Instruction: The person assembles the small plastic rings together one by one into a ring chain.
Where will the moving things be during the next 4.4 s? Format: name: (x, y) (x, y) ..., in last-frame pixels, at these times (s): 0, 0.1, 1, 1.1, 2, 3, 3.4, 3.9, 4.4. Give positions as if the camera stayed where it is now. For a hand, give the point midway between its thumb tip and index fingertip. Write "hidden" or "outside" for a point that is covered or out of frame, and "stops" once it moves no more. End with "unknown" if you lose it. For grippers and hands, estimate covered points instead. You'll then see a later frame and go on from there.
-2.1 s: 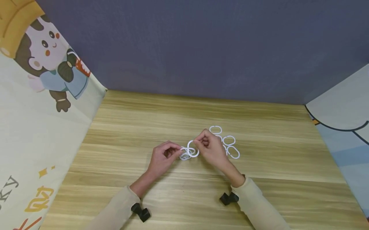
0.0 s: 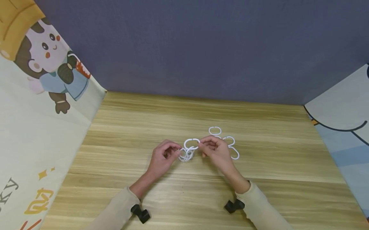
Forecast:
white plastic ring: (192, 144) (191, 145) (186, 148) hidden hidden hidden hidden hidden hidden
right hand: (201, 146) (200, 147) (196, 150) (199, 148) (216, 134) (222, 131) (222, 132) (223, 131) (223, 126)

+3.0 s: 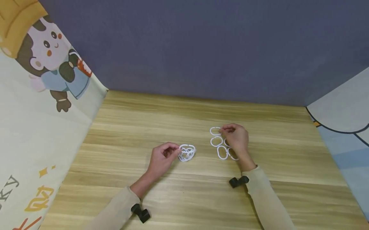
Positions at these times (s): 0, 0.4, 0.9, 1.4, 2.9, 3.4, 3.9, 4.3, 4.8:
white plastic ring: (216, 131) (216, 130) (218, 132) (219, 127) (197, 145) (193, 150) (194, 145) (196, 140) (196, 138)
right hand: (224, 130) (224, 130) (224, 130) (225, 124) (202, 139) (197, 144) (199, 139) (203, 140) (205, 140)

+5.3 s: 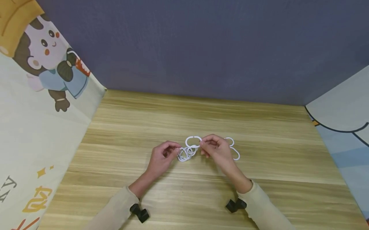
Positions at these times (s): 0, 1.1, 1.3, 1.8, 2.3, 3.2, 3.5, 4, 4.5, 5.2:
white plastic ring: (194, 142) (186, 148) hidden hidden hidden hidden hidden hidden hidden hidden
white plastic ring: (215, 144) (215, 144) (215, 144) (215, 144) (215, 144) (215, 143) (214, 144) (214, 144) (214, 143) (204, 149)
right hand: (202, 145) (197, 152) (202, 151) (216, 145) (224, 142) (224, 141) (221, 141) (220, 140) (219, 138) (207, 143)

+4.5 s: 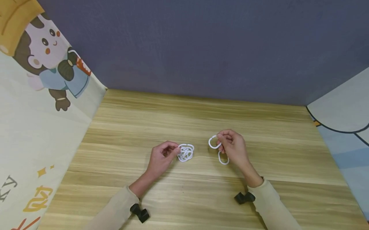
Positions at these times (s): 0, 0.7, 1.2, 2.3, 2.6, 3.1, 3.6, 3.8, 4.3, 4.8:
white plastic ring: (215, 142) (205, 148) (198, 149) (198, 147) (198, 143) (199, 142) (194, 146) (192, 149) hidden hidden
right hand: (220, 137) (208, 142) (200, 142) (202, 141) (205, 139) (206, 143) (203, 149) (199, 151) (198, 153) (212, 152)

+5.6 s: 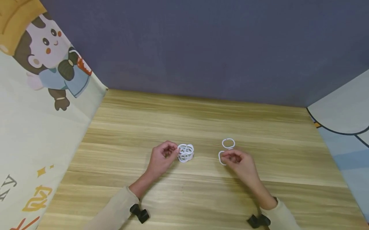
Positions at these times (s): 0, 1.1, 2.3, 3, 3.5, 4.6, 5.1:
white plastic ring: (224, 158) (218, 155) (207, 152) (195, 147) (192, 150) (196, 153) (193, 158)
right hand: (224, 159) (221, 161) (213, 150) (201, 145) (199, 148) (202, 149) (199, 155)

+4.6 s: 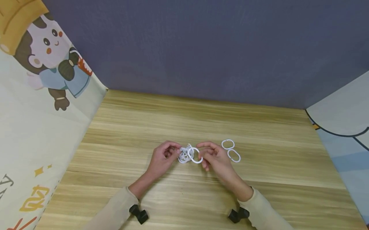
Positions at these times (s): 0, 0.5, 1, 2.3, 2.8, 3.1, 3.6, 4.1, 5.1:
white plastic ring: (228, 144) (228, 144) (228, 144) (228, 144) (228, 144) (227, 144) (227, 148) (227, 147) (212, 151)
left hand: (182, 150) (184, 156) (184, 158) (182, 153) stops
right hand: (201, 152) (197, 157) (196, 159) (224, 145) (235, 141) (235, 141) (235, 146) (235, 145) (219, 146)

